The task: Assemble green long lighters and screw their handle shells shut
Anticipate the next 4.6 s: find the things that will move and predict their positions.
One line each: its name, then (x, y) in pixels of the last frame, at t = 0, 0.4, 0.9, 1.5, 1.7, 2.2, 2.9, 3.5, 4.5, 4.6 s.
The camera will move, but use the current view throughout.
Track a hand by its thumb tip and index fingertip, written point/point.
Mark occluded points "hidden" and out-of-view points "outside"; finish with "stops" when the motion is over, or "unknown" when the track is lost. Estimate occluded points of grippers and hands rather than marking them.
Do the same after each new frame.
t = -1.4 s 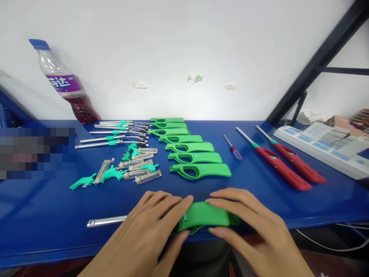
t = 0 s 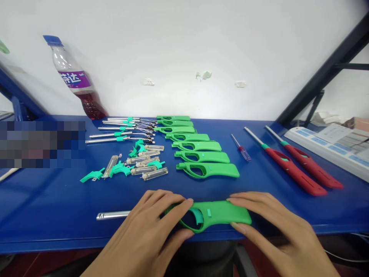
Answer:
green long lighter: (199, 212) (199, 213) (199, 212) (200, 212) (199, 212) (200, 212) (200, 211) (188, 209) (173, 179) (171, 179)
left hand: (185, 224)/(195, 203) (182, 221)/(194, 205) (182, 222)/(196, 203) (181, 219)/(198, 200) (181, 217)/(198, 202) (181, 214)/(197, 203) (170, 213)/(190, 211) (170, 220)/(175, 211) (147, 189)/(146, 165) (131, 178)/(136, 164)
right hand: (237, 222)/(231, 204) (235, 222)/(230, 203) (236, 221)/(231, 205) (239, 219)/(230, 204) (238, 219)/(229, 204) (238, 220)/(226, 203) (233, 216)/(226, 202) (220, 216)/(210, 196) (183, 189)/(176, 180) (187, 186)/(181, 177)

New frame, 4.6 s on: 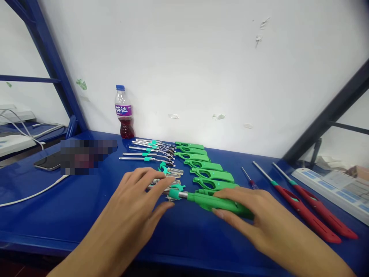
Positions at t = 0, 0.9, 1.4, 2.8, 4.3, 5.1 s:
green long lighter: (203, 201) (194, 200) (183, 192) (185, 176) hidden (182, 222)
left hand: (172, 195)/(179, 184) (175, 196)/(182, 196) (151, 172)/(168, 171) (161, 181)/(169, 163) unknown
right hand: (215, 209)/(208, 201) (198, 205)/(194, 209) (200, 240)/(183, 175) (197, 194)/(198, 155) (252, 187)/(246, 182) (259, 190)/(253, 187)

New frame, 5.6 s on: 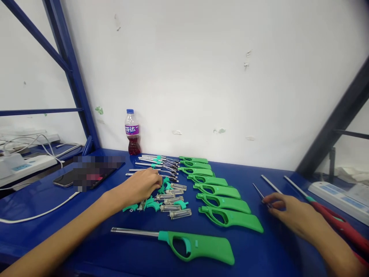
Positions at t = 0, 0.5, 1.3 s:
small screwdriver with red and purple handle: (265, 200) (264, 200) (262, 187)
left hand: (158, 184)/(159, 188) (157, 185)/(155, 189) (167, 191)/(160, 203)
right hand: (271, 208)/(263, 203) (272, 209)/(262, 200) (278, 183)/(272, 179)

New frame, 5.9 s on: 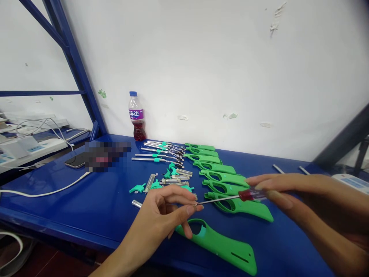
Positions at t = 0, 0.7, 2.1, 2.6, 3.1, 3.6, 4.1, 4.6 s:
green long lighter: (199, 233) (213, 236) (188, 232) (166, 222) stops
small screwdriver with red and purple handle: hidden (298, 214) (266, 225) (235, 203) (229, 206) (228, 206) (228, 205) (235, 213)
left hand: (200, 204)/(197, 203) (228, 238)/(235, 223) (230, 259)/(242, 246) (207, 235)/(215, 222) (206, 232)/(215, 221) (208, 233)/(217, 223) stops

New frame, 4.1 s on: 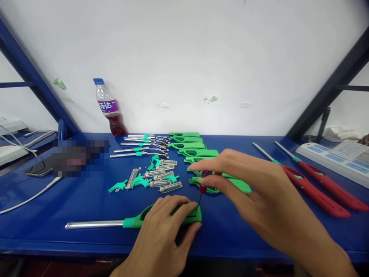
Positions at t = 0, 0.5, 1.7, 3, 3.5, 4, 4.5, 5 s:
green long lighter: (146, 218) (146, 218) (139, 224) (141, 221) stops
small screwdriver with red and purple handle: (202, 190) (208, 196) (203, 210) (201, 201) stops
left hand: (192, 218)/(200, 207) (192, 219)/(200, 207) (190, 211)/(198, 220) (190, 210)/(201, 220) (192, 211)/(202, 220) (192, 211)/(201, 221) (192, 211)/(204, 220) (189, 209)/(199, 223)
right hand: (207, 176)/(192, 172) (186, 170)/(231, 192) (187, 176)/(215, 208) (197, 195)/(200, 193) (200, 186)/(201, 196) (200, 182)/(197, 202) (204, 186)/(197, 195) (199, 190)/(187, 194)

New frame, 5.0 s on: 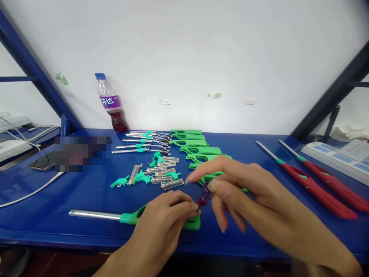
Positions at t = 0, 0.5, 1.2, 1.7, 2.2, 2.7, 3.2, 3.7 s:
small screwdriver with red and purple handle: (203, 200) (203, 201) (209, 190) (207, 190) (208, 190) (203, 200) (206, 202) (202, 196)
left hand: (190, 206)/(201, 221) (190, 207)/(203, 219) (189, 207)/(205, 215) (190, 208)/(203, 217) (191, 208)/(202, 216) (192, 209)/(203, 214) (191, 210)/(202, 203) (195, 225)/(203, 195)
right hand: (202, 187)/(190, 191) (201, 185)/(190, 199) (192, 195)/(211, 193) (192, 189)/(214, 195) (190, 190)/(202, 195) (201, 189)/(197, 193) (200, 182)/(231, 199) (187, 177)/(202, 193)

